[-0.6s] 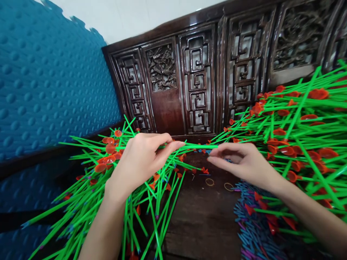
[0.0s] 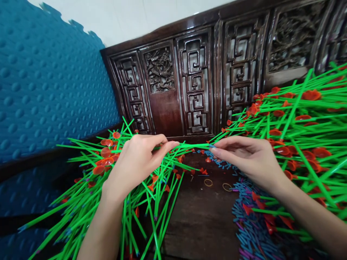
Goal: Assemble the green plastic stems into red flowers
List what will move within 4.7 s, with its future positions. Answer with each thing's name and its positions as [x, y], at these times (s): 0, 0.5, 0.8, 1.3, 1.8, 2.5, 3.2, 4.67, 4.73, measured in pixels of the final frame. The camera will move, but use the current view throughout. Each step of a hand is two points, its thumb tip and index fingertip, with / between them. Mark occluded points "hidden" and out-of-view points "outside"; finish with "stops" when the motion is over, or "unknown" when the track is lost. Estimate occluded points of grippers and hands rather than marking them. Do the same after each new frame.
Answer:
green stem with red cup: [178, 147] [181, 154] [179, 154] [182, 158] [153, 147] [181, 162] [193, 174] [195, 182] [195, 183]
small blue plastic connector: [211, 147] [212, 152] [214, 152] [215, 157] hidden hidden hidden hidden hidden
left hand: [177, 145]/[164, 154] [179, 154]/[170, 161] [180, 157]/[176, 158] [182, 160]/[161, 172] [181, 158]/[177, 155] [178, 140]/[172, 109] [192, 158]/[195, 146] [196, 159]/[199, 160] [196, 160]/[198, 160]
right hand: [213, 152]/[215, 149] [212, 155]/[213, 153] [214, 154]/[215, 153] [216, 157]/[213, 162] [204, 168]/[208, 173] [197, 205]/[202, 207] [195, 204]/[196, 203] [180, 189]/[197, 204] [180, 189]/[196, 204]

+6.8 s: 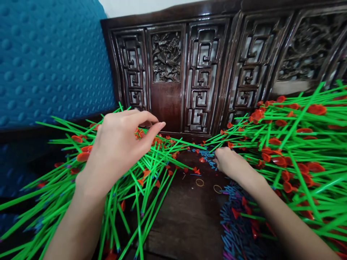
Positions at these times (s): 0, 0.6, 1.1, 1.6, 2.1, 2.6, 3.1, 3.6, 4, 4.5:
green stem with red cup: hidden [179, 125] [180, 92] [190, 116] [189, 132] [174, 132] [183, 136] [186, 145] [162, 114] [175, 169]
small blue plastic connector: hidden hidden hidden hidden hidden [212, 142] [218, 135] [214, 146] hidden hidden
left hand: [164, 126]/[160, 125] [189, 146]/[180, 131] [172, 130]/[174, 102] [178, 130]/[180, 126] [179, 138]/[188, 132] [175, 136]/[183, 131] [180, 138]/[188, 135] [179, 146]/[192, 145] [175, 137]/[186, 139] [187, 142]/[192, 105]
right hand: [217, 160]/[215, 161] [184, 188]/[172, 189] [220, 166]/[212, 167] [218, 173]/[209, 174] [217, 187]/[209, 183] [217, 145]/[214, 145] [224, 140]/[224, 139] [218, 148]/[214, 150] [201, 173]/[197, 165] [185, 200]/[186, 198]

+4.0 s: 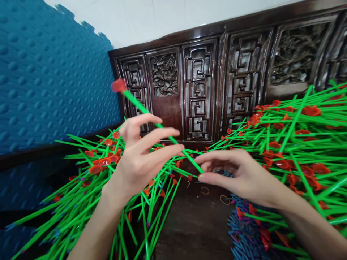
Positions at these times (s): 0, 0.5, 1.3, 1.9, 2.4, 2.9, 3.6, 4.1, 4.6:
green stem with red cup: [160, 128] [177, 177] [182, 182] [186, 178] [186, 172] [100, 111] hidden hidden hidden
left hand: [172, 147]/[182, 149] [183, 151]/[183, 120] [180, 159]/[199, 152] [181, 159]/[207, 162] [191, 159]/[198, 139] [93, 124]/[90, 94] [127, 128]/[123, 128] [154, 133]/[153, 131] [167, 139]/[167, 137]
right hand: [198, 179]/[195, 172] [190, 209]/[190, 207] [188, 217]/[190, 206] [187, 210]/[186, 204] [188, 199]/[188, 200] [249, 152]/[256, 149] [258, 162]/[262, 171] unknown

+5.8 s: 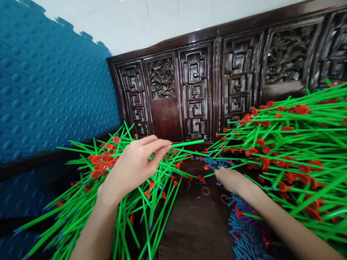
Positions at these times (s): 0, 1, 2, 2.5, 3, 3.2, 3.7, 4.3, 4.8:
green stem with red cup: [175, 146] [176, 149] [177, 152] [163, 145] [181, 175] [186, 182] [188, 186] [188, 185] [142, 131]
green stem with red cup: hidden [227, 169] [227, 169] [227, 169] [227, 169] [227, 169] [227, 169] [227, 169] [221, 162]
left hand: [167, 149]/[173, 146] [171, 151]/[173, 151] [172, 154]/[174, 154] [171, 146]/[175, 139] [188, 162]/[187, 132] [191, 169]/[200, 150] [192, 170]/[199, 154] [193, 168]/[199, 152] [137, 137]/[141, 114]
right hand: [224, 181]/[218, 184] [215, 150]/[219, 153] [211, 155]/[207, 153] [191, 195]/[191, 189] [187, 222]/[188, 210] [192, 226]/[189, 212] [187, 212]/[191, 207] [186, 211]/[188, 208] [214, 178]/[216, 179]

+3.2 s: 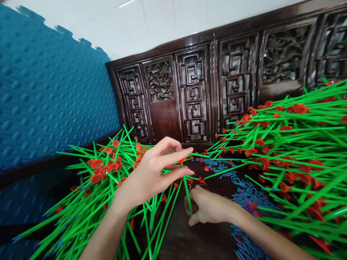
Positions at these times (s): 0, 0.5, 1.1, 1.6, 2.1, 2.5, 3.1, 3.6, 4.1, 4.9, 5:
green stem with red cup: [186, 184] [188, 189] [188, 188] [140, 135] hidden hidden hidden hidden hidden hidden hidden
green stem with red cup: [227, 170] [227, 170] [227, 170] [221, 164] [218, 160] [203, 156] [187, 152] [166, 130] [172, 139] [174, 149] [176, 149]
left hand: [189, 171]/[198, 152] [191, 172]/[198, 156] [192, 170]/[198, 154] [135, 141]/[138, 119] [118, 134]/[118, 134] [128, 144]/[126, 139] [179, 167]/[187, 149] [159, 142]/[164, 131] [164, 146]/[167, 141] [167, 152]/[172, 149] [167, 152]/[172, 149]
right hand: [193, 230]/[190, 215] [187, 215]/[192, 209] [187, 214]/[189, 211] [215, 179]/[216, 180] [220, 171]/[215, 173] [206, 155]/[195, 151] [200, 170]/[193, 167] [241, 207]/[232, 200] [238, 210]/[229, 208] [213, 153]/[227, 155] [215, 149]/[225, 151]

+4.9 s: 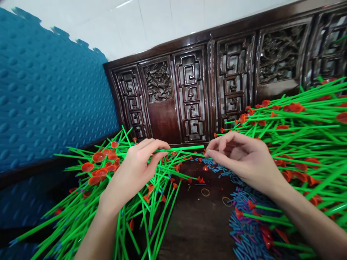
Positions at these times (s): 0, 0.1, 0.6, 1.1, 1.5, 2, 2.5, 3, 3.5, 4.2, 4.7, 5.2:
green stem with red cup: [171, 150] [172, 150] [172, 151] [177, 158] [159, 148] [177, 166] [177, 181] [182, 184] [183, 188] [187, 190] [171, 166] [90, 124]
small blue plastic connector: [206, 151] [206, 147] [205, 149] [215, 165] hidden hidden hidden hidden hidden hidden hidden hidden
left hand: [164, 152]/[169, 150] [165, 153]/[170, 150] [165, 152]/[170, 149] [168, 158]/[176, 155] [158, 154]/[175, 154] [155, 148]/[146, 121] [167, 151]/[172, 136] [170, 165]/[190, 156] [171, 164]/[195, 157] [178, 168]/[200, 159] [149, 162]/[171, 159] [110, 130]/[111, 118]
right hand: [210, 153]/[224, 155] [211, 149]/[221, 151] [210, 149]/[217, 150] [212, 169]/[219, 158] [204, 188]/[201, 173] [191, 211]/[189, 208] [189, 225]/[187, 220] [185, 227]/[188, 218] [183, 215]/[183, 208] [185, 217]/[185, 210] [191, 199]/[200, 190] [238, 151]/[240, 156]

